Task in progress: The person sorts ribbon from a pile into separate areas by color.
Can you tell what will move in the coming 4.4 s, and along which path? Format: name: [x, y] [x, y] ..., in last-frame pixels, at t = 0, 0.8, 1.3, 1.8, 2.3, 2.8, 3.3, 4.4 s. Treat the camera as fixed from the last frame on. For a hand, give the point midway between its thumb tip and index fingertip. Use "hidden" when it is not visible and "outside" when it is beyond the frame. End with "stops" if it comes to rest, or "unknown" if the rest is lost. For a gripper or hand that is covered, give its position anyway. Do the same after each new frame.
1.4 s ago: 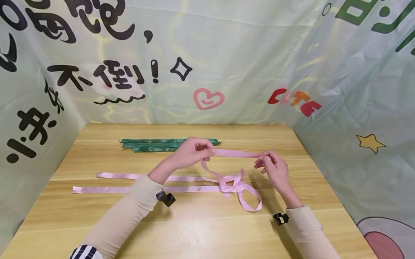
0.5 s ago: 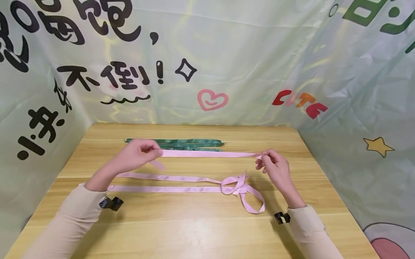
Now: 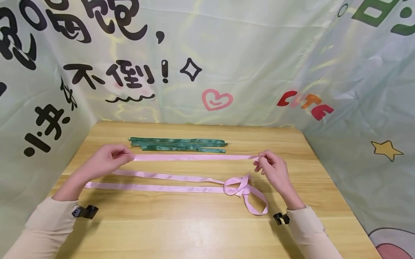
pink satin ribbon: [191, 158] [170, 161] [161, 168] [157, 186] [159, 195] [159, 195] [162, 188] [158, 193]
left hand: [135, 161] [107, 161] [103, 170] [101, 185] [102, 195] [103, 194] [108, 187] [105, 191]
right hand: [262, 159] [259, 161] [256, 168] [249, 187] [246, 199] [244, 200] [245, 196] [247, 200]

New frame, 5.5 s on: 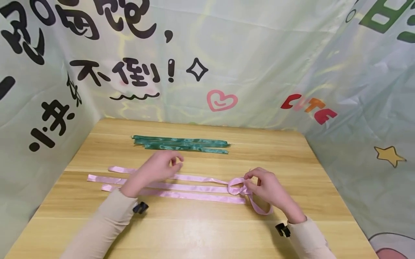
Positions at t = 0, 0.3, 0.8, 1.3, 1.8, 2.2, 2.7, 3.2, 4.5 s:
pink satin ribbon: [245, 191] [245, 191] [241, 187] [243, 186] [245, 187] [245, 186] [242, 185] [240, 188] [235, 182]
left hand: [186, 165] [212, 172] [232, 184] [236, 193] [237, 197] [235, 193] [232, 180] [224, 177] [218, 167]
right hand: [249, 184] [244, 187] [243, 191] [243, 194] [248, 201] [250, 205] [247, 185] [251, 187] [242, 177]

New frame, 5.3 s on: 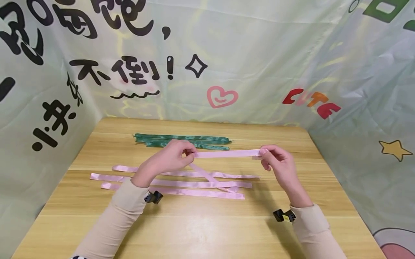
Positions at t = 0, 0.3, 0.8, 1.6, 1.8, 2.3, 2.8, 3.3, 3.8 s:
pink satin ribbon: [200, 169] [189, 152] [185, 148] [186, 154] [184, 155] [177, 162] [170, 182] [171, 197] [171, 197]
left hand: [200, 157] [188, 152] [165, 148] [122, 158] [114, 160] [105, 165] [102, 182] [103, 194] [106, 196]
right hand: [264, 153] [268, 152] [263, 153] [262, 154] [261, 155] [256, 166] [250, 186] [249, 201] [250, 204]

